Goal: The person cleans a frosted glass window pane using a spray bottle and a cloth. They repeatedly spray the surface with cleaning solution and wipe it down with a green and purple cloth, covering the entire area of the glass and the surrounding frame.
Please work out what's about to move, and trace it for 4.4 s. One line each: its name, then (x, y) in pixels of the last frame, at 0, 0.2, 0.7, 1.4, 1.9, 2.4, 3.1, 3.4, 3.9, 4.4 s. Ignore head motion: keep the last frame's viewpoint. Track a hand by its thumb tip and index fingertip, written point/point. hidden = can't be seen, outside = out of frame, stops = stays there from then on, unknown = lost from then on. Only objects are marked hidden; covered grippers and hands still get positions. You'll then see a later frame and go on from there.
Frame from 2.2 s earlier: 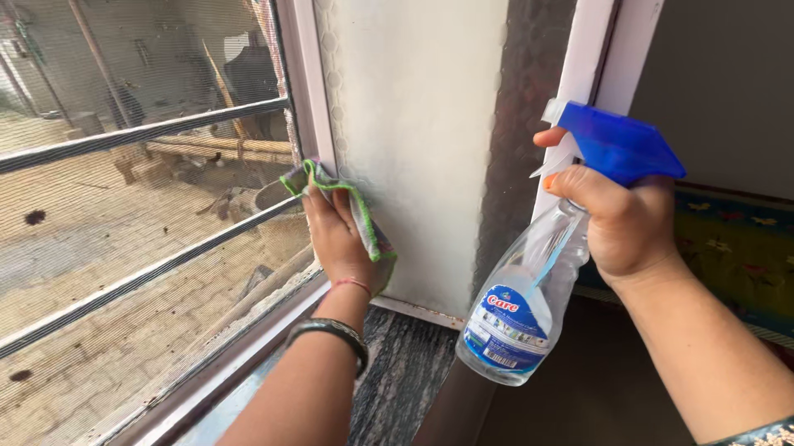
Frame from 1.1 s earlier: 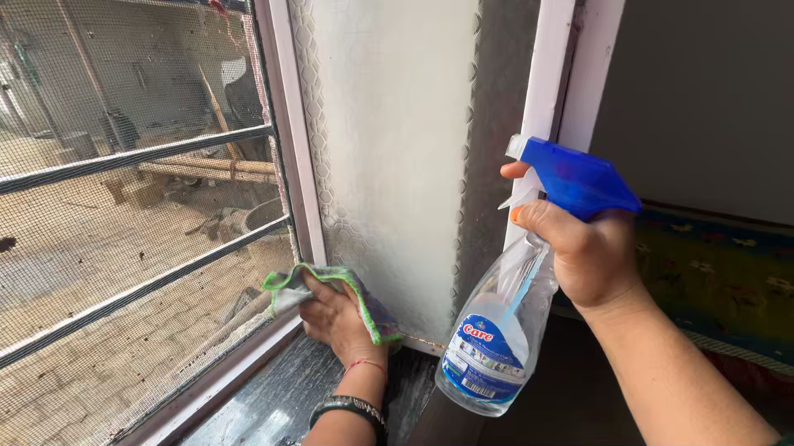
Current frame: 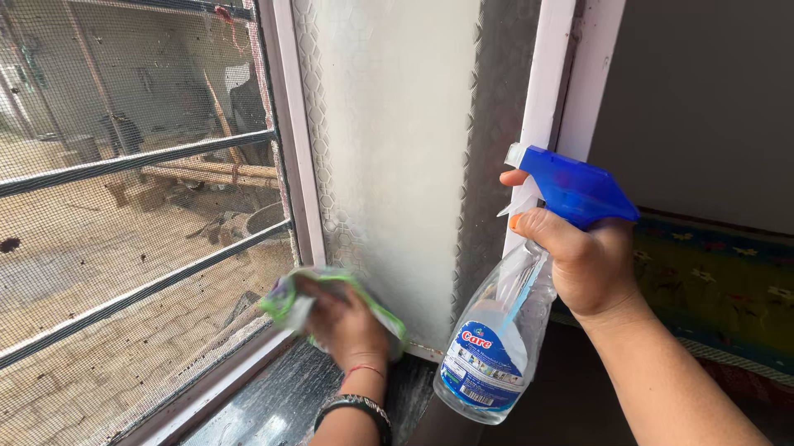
left hand: (366, 294)/(308, 277) (349, 295)/(300, 286) (335, 292)/(310, 289) (329, 293)/(307, 294) (331, 292)/(302, 290) (321, 298)/(302, 290) (328, 287)/(308, 280) stops

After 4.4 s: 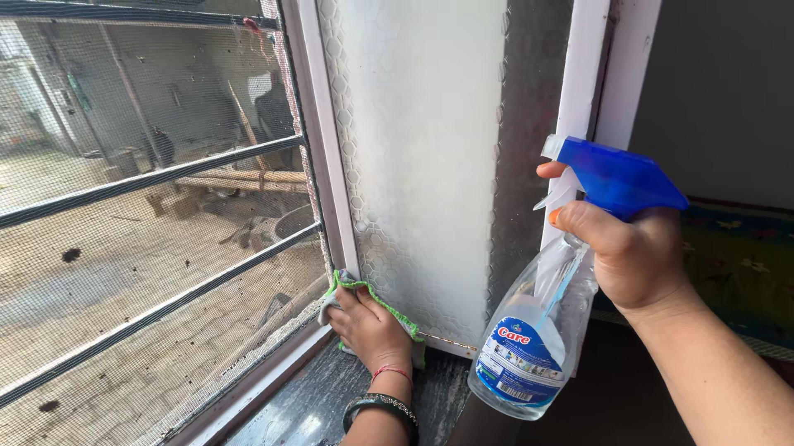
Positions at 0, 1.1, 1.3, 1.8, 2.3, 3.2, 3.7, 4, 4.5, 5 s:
clear spray bottle with blue trigger head: (547, 284) (555, 284) (553, 283) (564, 291) (562, 301) (546, 305) (555, 314) stops
green-edged purple cloth: (370, 310) (445, 308) (391, 295) (457, 315) (439, 304) (374, 307) (370, 314) (373, 316) (426, 310) (452, 306)
left hand: (364, 289)/(346, 286) (484, 332)/(476, 286) (425, 295)/(398, 274) (499, 357)/(505, 302) (487, 327)/(470, 280) (365, 291)/(340, 281) (394, 302)/(341, 289) (392, 302)/(340, 293) (486, 339)/(446, 290) (493, 342)/(492, 298)
right hand: (566, 215)/(551, 181) (564, 211)/(547, 176) (564, 214)/(548, 178) (565, 218)/(550, 176) (566, 232)/(552, 196) (557, 240)/(547, 204) (569, 247)/(555, 211) (577, 239)/(558, 208) (568, 243)/(551, 209) (557, 249)/(541, 211)

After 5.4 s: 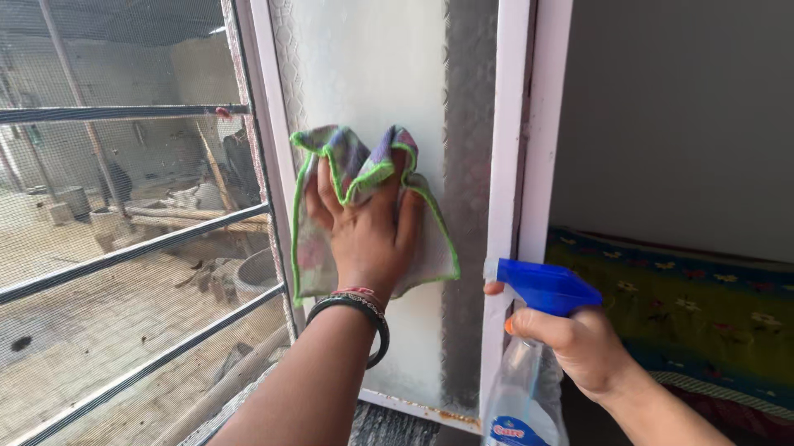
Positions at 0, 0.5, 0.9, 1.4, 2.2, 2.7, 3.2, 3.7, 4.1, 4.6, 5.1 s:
clear spray bottle with blue trigger head: (527, 372) (618, 319) (675, 212) outside outside outside outside outside outside (536, 13) (528, 53)
green-edged purple cloth: (370, 198) (450, 324) (419, 102) outside outside outside outside outside outside (237, 23) (367, 98)
left hand: (415, 201)/(402, 160) (498, 363)/(488, 302) (470, 95)/(446, 77) outside outside outside outside outside outside outside (424, 95)/(383, 23)
right hand: (520, 320)/(499, 289) (605, 241)/(578, 223) (636, 95)/(625, 125) outside outside outside outside outside outside outside outside

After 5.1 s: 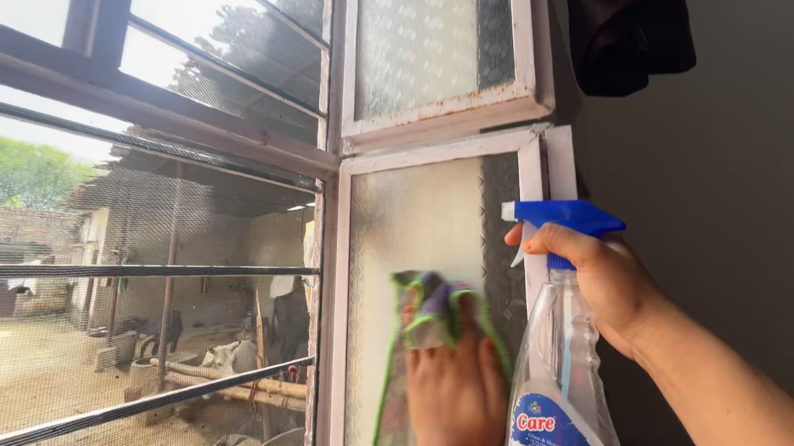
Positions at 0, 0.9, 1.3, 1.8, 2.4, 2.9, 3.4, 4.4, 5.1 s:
clear spray bottle with blue trigger head: (560, 334) (562, 391) (557, 405) (553, 413) (547, 442) (544, 435) (539, 437) (549, 438) outside
green-edged purple cloth: (440, 341) (378, 332) outside (404, 295) outside outside (380, 296) (352, 346) (356, 408)
left hand: (482, 343)/(454, 291) (406, 313)/(380, 275) outside (438, 281)/(417, 250) outside outside (393, 283)/(385, 254) (355, 288)/(351, 292) (357, 354)/(354, 362)
right hand: (536, 241)/(518, 242) (539, 311)/(527, 306) (541, 316)/(523, 311) (545, 325)/(530, 322) (553, 342)/(538, 334) (557, 335)/(540, 325) (555, 341)/(538, 331) (559, 342)/(541, 331) (565, 351)/(547, 338)

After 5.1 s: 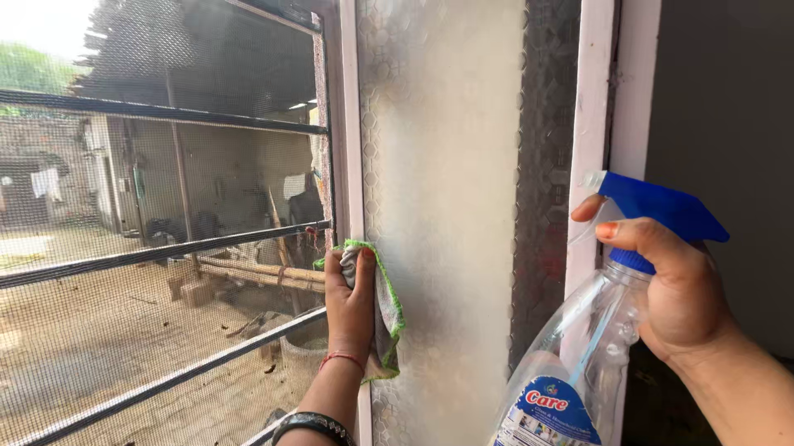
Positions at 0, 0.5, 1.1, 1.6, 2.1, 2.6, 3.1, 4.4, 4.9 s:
clear spray bottle with blue trigger head: (589, 334) (614, 308) (640, 161) (630, 164) (612, 163) (618, 135) (605, 132) (581, 146) (578, 150)
green-edged purple cloth: (370, 304) (366, 275) (369, 61) outside (373, 17) (436, 17) (369, 34) (345, 128) (349, 121)
left hand: (366, 250)/(365, 259) (342, 223)/(330, 214) outside outside outside outside outside (353, 43)/(322, 21) (339, 37)/(326, 19)
right hand: (617, 230)/(592, 217) (614, 218)/(582, 213) (619, 17)/(570, 42) (627, 24)/(584, 47) (626, 17)/(590, 34) outside outside outside outside

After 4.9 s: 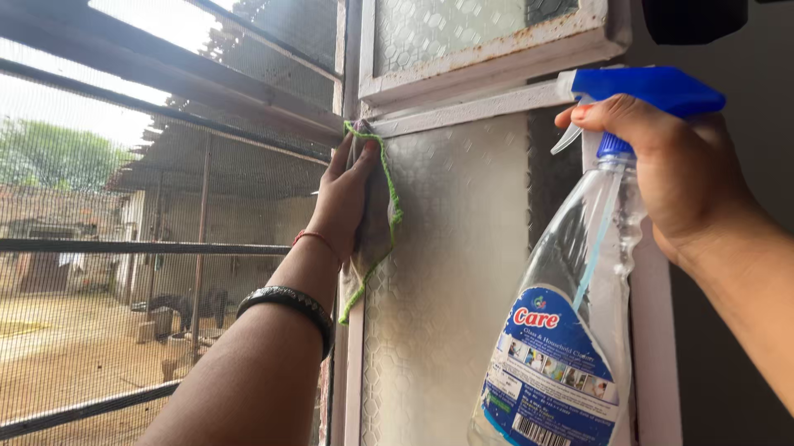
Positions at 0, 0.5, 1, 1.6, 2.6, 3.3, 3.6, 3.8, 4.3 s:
green-edged purple cloth: (373, 211) (368, 215) (364, 194) (402, 143) (401, 134) (372, 186) (378, 205) (379, 206) (379, 215)
left hand: (372, 144)/(361, 128) (367, 145)/(357, 137) (371, 142)/(354, 122) (460, 98)/(445, 95) (459, 126)/(425, 108) (375, 141)/(349, 119) (372, 142)/(361, 127) (371, 142)/(362, 134) (372, 148)/(357, 150)
right hand: (592, 113)/(572, 118) (599, 113)/(577, 117) (599, 114)/(578, 119) (600, 113)/(581, 115) (595, 115)/(578, 118) (603, 113)/(585, 117) (605, 114)/(587, 118) (608, 118)/(590, 122) (604, 121)/(589, 121)

